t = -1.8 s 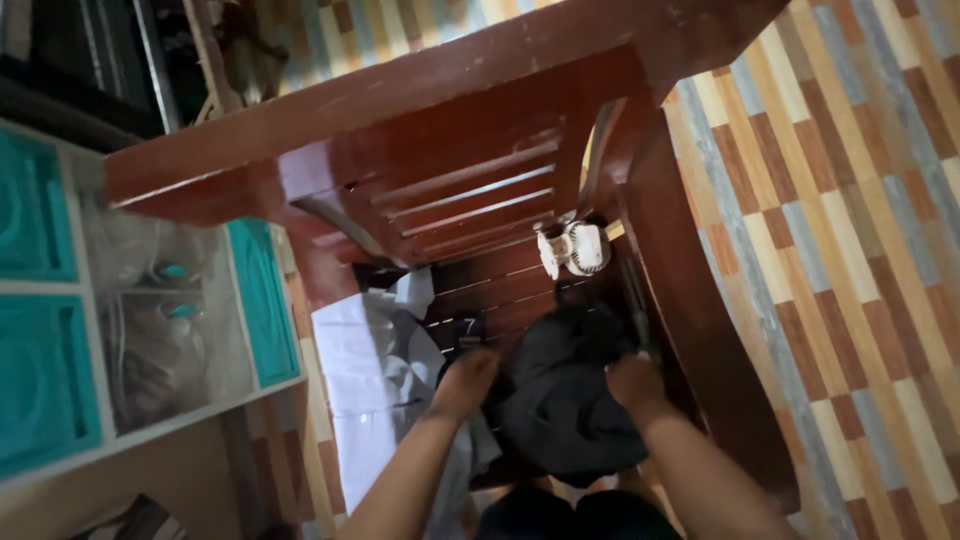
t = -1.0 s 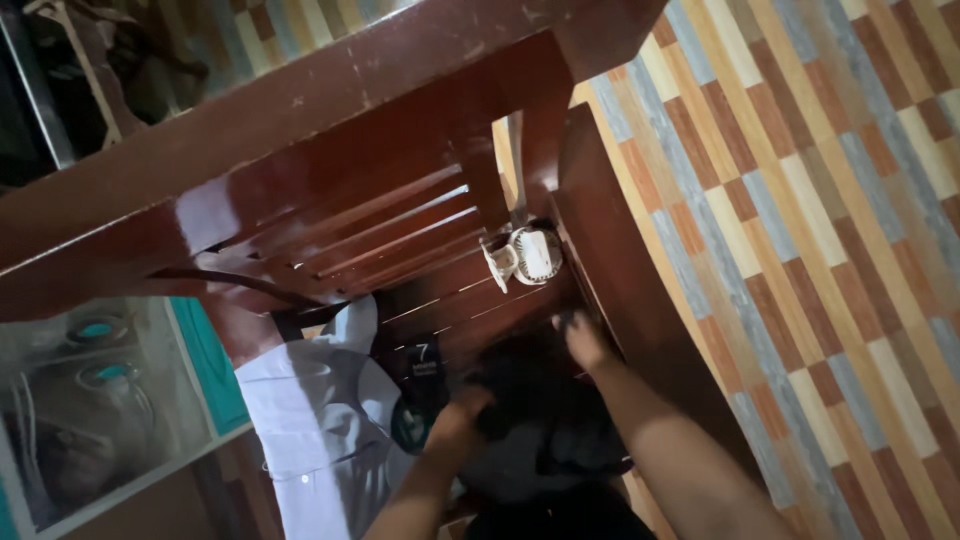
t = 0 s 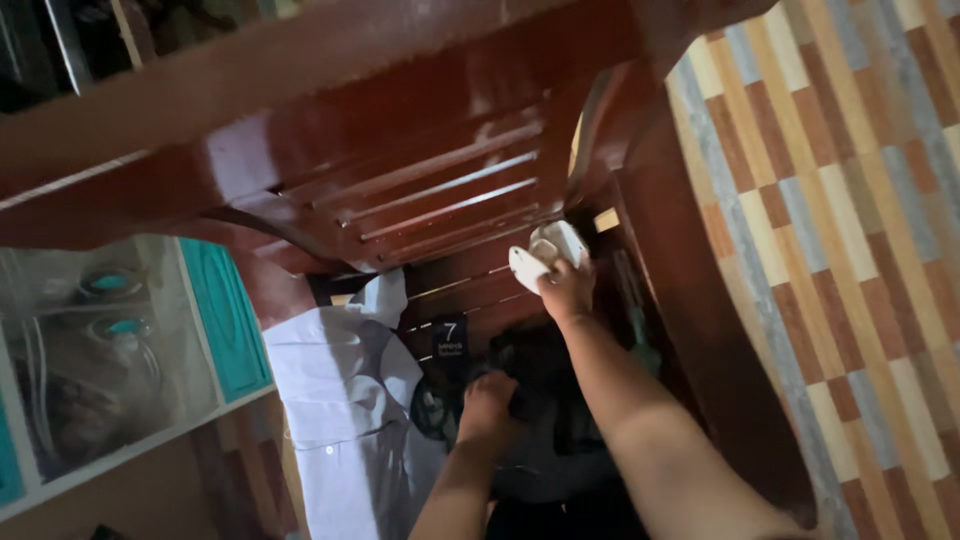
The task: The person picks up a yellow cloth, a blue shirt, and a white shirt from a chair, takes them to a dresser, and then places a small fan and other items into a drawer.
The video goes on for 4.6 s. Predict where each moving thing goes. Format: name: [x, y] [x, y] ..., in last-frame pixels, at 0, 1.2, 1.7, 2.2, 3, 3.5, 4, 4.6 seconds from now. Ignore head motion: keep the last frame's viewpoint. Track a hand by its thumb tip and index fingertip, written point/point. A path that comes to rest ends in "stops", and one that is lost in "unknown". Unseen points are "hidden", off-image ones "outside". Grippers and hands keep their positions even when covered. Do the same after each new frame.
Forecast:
white clip fan: [547, 255] [714, 375] [589, 394] [525, 424] [510, 427] [493, 360] [454, 378] [505, 301]
mint green handheld fan: [641, 337] [641, 337] [641, 337] [641, 337] [618, 371] [626, 439] [578, 345] [652, 443]
black bag: [543, 413] [554, 295] [520, 319] [520, 319] [520, 319] [520, 319] [474, 318] [580, 337]
left hand: [518, 410]/[515, 393] [466, 284]/[458, 265] [463, 342]/[443, 338] [504, 436]/[504, 421] [489, 442]/[487, 423] [463, 372]/[474, 359] [415, 402]/[419, 363] [481, 320]/[498, 310]
right hand: [542, 283]/[559, 261] [824, 369]/[793, 354] [621, 404]/[623, 395] [603, 380]/[615, 362] [619, 367]/[626, 353] [608, 384]/[605, 362] [559, 309]/[575, 289] [651, 375]/[639, 372]

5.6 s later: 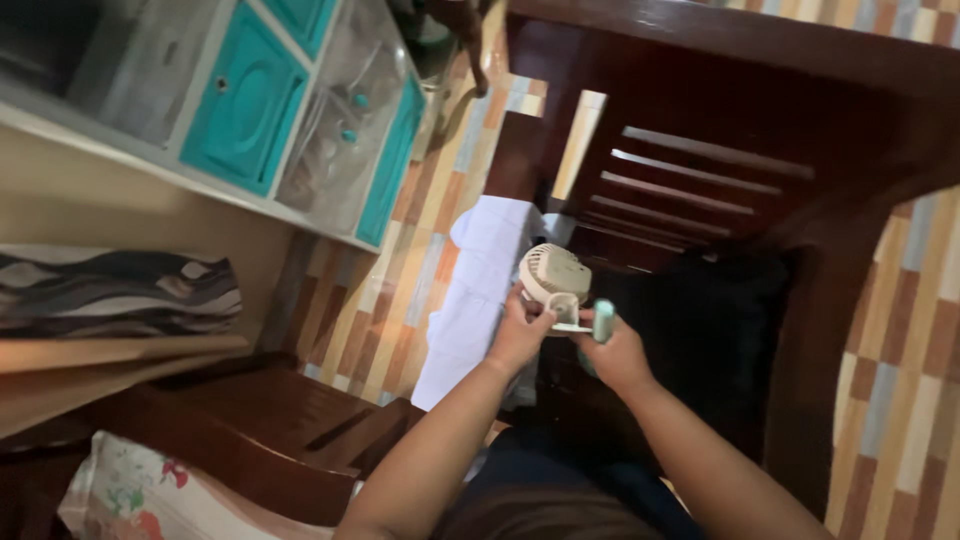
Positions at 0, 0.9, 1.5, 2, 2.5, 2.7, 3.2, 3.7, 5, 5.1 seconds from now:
white clip fan: [555, 287] [625, 320] [626, 318] [794, 409] outside outside outside [955, 373] [626, 349] [622, 363]
mint green handheld fan: [598, 330] [659, 370] [675, 382] outside outside outside outside outside [688, 390] [685, 402]
white shirt on green hanger: [477, 293] [478, 309] [496, 325] [420, 485] outside outside outside [798, 149] [738, 221] [738, 221]
grey cloth: [522, 390] [522, 390] [522, 390] [522, 390] [522, 390] [522, 390] [522, 390] [522, 390] [520, 356] [521, 362]
left hand: [548, 313]/[519, 281] [519, 360]/[515, 353] [558, 370]/[549, 353] outside/[408, 520] outside outside outside [841, 3]/outside [508, 380]/[476, 371] [507, 384]/[477, 376]
right hand: [570, 336]/[578, 317] [641, 374]/[646, 373] [641, 369]/[648, 368] [805, 476]/[816, 474] outside outside outside [925, 450]/[930, 454] [647, 401]/[655, 391] [646, 414]/[654, 405]

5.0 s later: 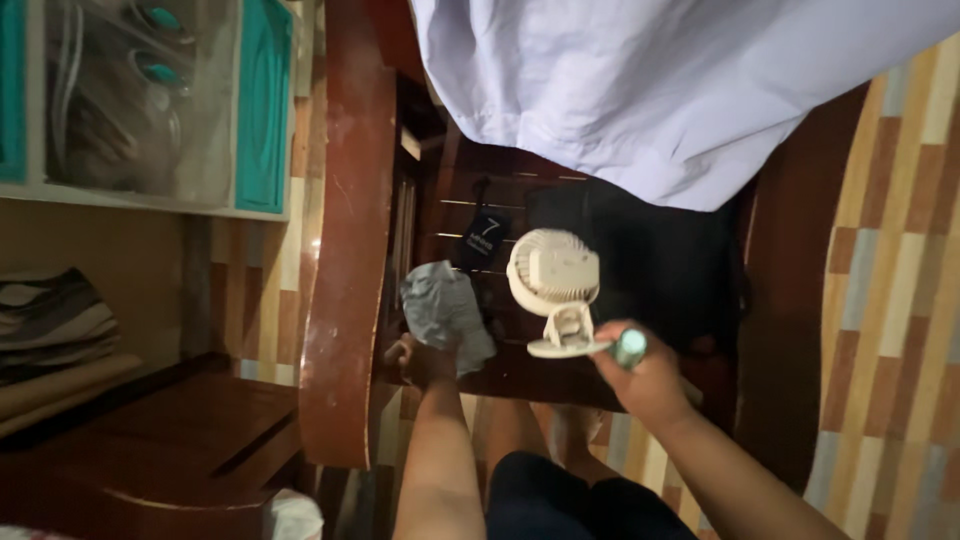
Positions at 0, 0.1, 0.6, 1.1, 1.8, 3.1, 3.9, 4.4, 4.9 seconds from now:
white clip fan: [557, 289] [555, 308] [679, 327] [841, 341] [659, 262] [735, 354] [654, 316] [663, 345] [651, 335]
mint green handheld fan: [627, 348] [626, 363] [763, 429] [887, 487] [724, 371] [801, 485] [717, 409] [729, 441] [713, 429]
grey cloth: [447, 315] [451, 320] [503, 336] [707, 223] [691, 211] stops
navy tag with number 7: [485, 235] [485, 235] [485, 235] [485, 235] [491, 228] [719, 224] stops
small blue and white packet: hidden hidden hidden [468, 344] hidden [469, 340] [479, 328] [514, 300] [515, 224]
left hand: [447, 340]/[407, 339] [448, 345]/[413, 343] [481, 347]/[480, 310] [675, 267]/[666, 185] [495, 249]/[468, 215] [476, 308]/[450, 304] [481, 331]/[452, 332] [510, 294]/[505, 291] [510, 228]/[501, 212]
right hand: [591, 352]/[599, 338] [593, 367]/[601, 354] [724, 423]/[721, 407] [848, 460]/[861, 441] [682, 362]/[689, 342] [756, 452]/[765, 437] [678, 397]/[681, 385] [688, 425]/[693, 410] [673, 418]/[678, 401]

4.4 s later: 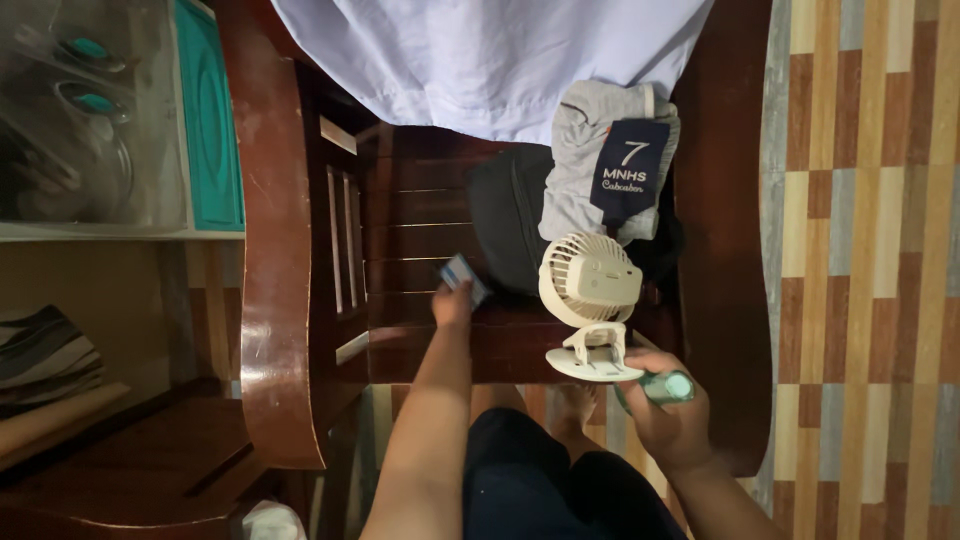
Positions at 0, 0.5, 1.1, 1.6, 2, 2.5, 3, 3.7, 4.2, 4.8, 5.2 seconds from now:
white clip fan: [591, 300] [583, 293] [576, 275] [578, 264] [661, 247] outside outside outside outside outside outside
mint green handheld fan: [665, 388] [650, 379] [636, 368] [642, 361] [733, 359] outside outside outside outside outside outside
small blue and white packet: [462, 280] [454, 204] [414, 183] [526, 187] [524, 205] [636, 209] [636, 209] hidden hidden hidden hidden
left hand: [467, 277]/[464, 275] [458, 211]/[449, 196] [423, 190]/[419, 187] [528, 206]/[520, 203] [524, 216]/[493, 202] [952, 246]/[919, 237] outside outside outside outside outside
right hand: [623, 378]/[627, 362] [611, 373]/[613, 355] [595, 356]/[600, 342] [598, 344]/[604, 329] [680, 335]/[687, 322] outside outside outside outside outside outside

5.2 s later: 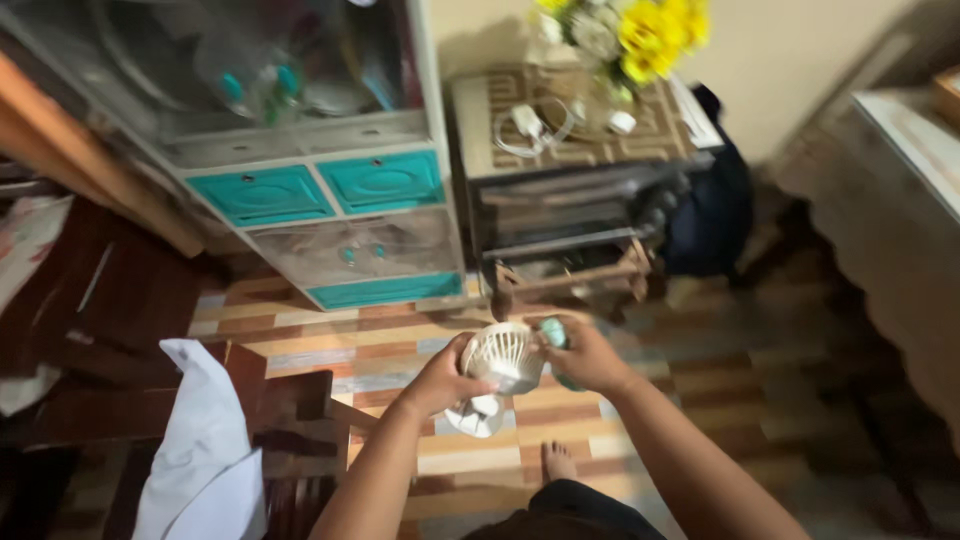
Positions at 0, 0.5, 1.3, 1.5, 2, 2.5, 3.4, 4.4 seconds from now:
white clip fan: [495, 370] [415, 284] [428, 199] [430, 194] [424, 216] [394, 203] [400, 199] [396, 189]
mint green handheld fan: [558, 345] [441, 236] [444, 163] [449, 157] [450, 163] [420, 198] [425, 226] hidden
teal-front drawer: [384, 180] [384, 180] [390, 196] [388, 193] [398, 231] [388, 207] stops
left hand: [495, 388]/[489, 340] [413, 283]/[409, 252] [390, 206]/[393, 205] [396, 204]/[398, 200] [415, 241]/[421, 245] [338, 230]/[330, 234] [375, 194]/[373, 177] [386, 199]/[374, 169]
right hand: [533, 346]/[528, 321] [427, 254]/[422, 240] [435, 176]/[442, 160] [440, 172]/[445, 151] [435, 175]/[430, 166] [406, 172]/[409, 186] [412, 209]/[431, 206] [396, 209]/[385, 179]

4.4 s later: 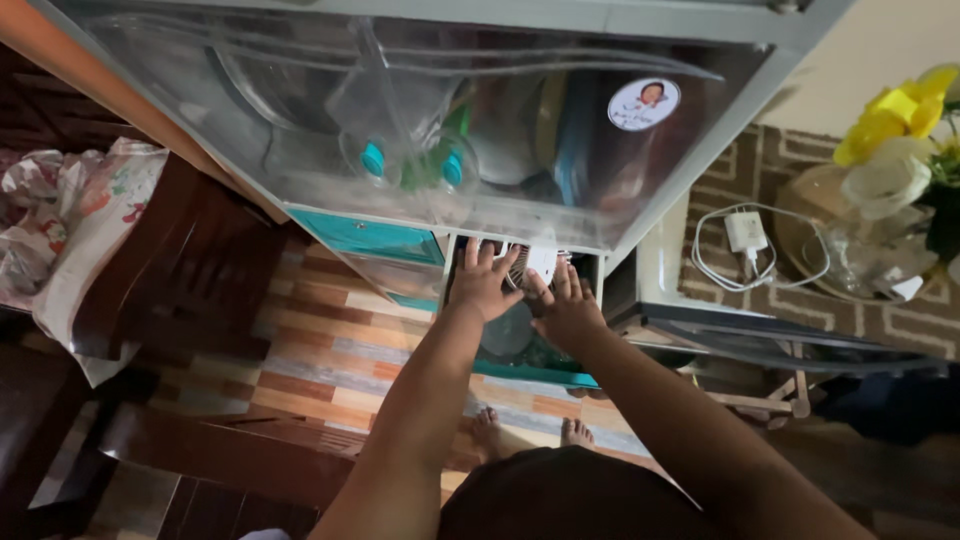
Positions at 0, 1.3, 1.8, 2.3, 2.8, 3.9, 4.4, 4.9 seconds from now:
white charger with cable: [747, 240] [751, 254] [526, 328] [548, 313] [556, 306] [510, 322] [525, 326] [518, 324]
left hand: [520, 299]/[516, 251] [557, 302]/[559, 282] [469, 304]/[473, 288] [507, 346]/[473, 307] [477, 323]/[478, 302] [513, 370]/[499, 293] [524, 366]/[503, 292] [522, 342]/[502, 300]
right hand: [533, 325]/[529, 278] [724, 290]/[728, 278] [583, 294]/[569, 290] [598, 277]/[594, 287] [612, 278]/[606, 288] [524, 319]/[525, 314] [532, 374]/[520, 350] [535, 373]/[521, 374]

